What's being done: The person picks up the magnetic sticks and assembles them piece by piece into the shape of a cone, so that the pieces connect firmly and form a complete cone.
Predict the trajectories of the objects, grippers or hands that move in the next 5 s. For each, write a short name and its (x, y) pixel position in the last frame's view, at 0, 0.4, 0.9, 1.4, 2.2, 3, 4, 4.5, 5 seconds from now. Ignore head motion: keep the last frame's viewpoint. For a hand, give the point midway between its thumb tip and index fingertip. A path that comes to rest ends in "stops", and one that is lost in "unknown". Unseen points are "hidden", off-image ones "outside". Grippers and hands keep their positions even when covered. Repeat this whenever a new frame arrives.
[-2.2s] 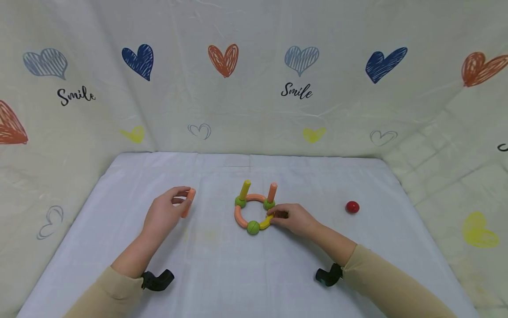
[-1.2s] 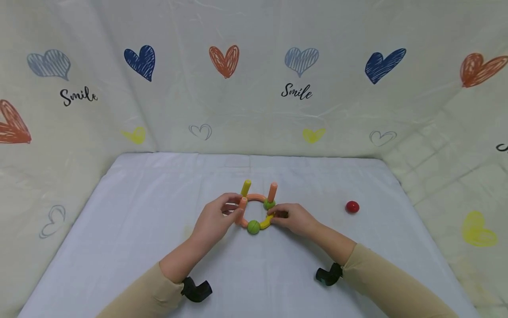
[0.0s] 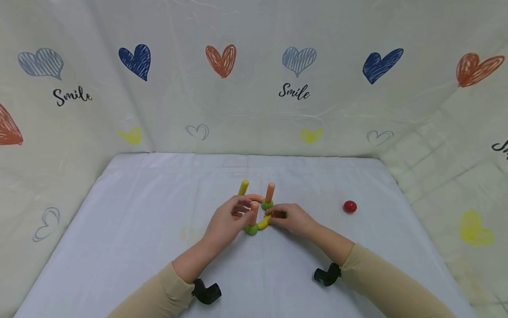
red magnetic ball: (350, 207) (350, 207) (350, 207) (350, 207) (350, 207) (350, 206) (344, 198) (327, 190) (302, 184)
left hand: (260, 208) (247, 196) (247, 186) (252, 186) stops
right hand: (273, 220) (279, 216) (297, 208) (318, 201) (358, 194) (355, 206) (350, 198) (332, 190) (308, 185)

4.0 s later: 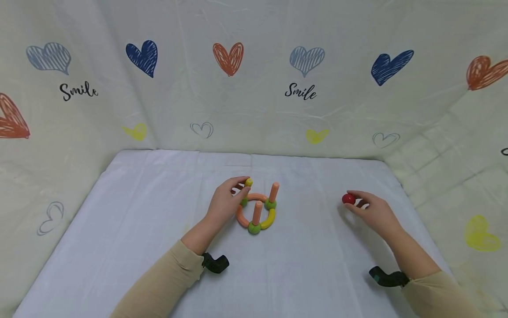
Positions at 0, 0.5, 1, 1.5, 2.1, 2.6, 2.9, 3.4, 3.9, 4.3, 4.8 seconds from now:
red magnetic ball: (348, 200) (332, 191) (307, 185) (283, 180) (277, 179) (269, 179) (264, 181) (259, 183) stops
left hand: (256, 184) (256, 184) (256, 184) (256, 184) (257, 184) (259, 186) (260, 186) (261, 188) (259, 190) (258, 202) (262, 210)
right hand: (354, 200) (337, 192) (312, 185) (288, 181) (282, 180) (273, 180) (268, 181) (262, 184) stops

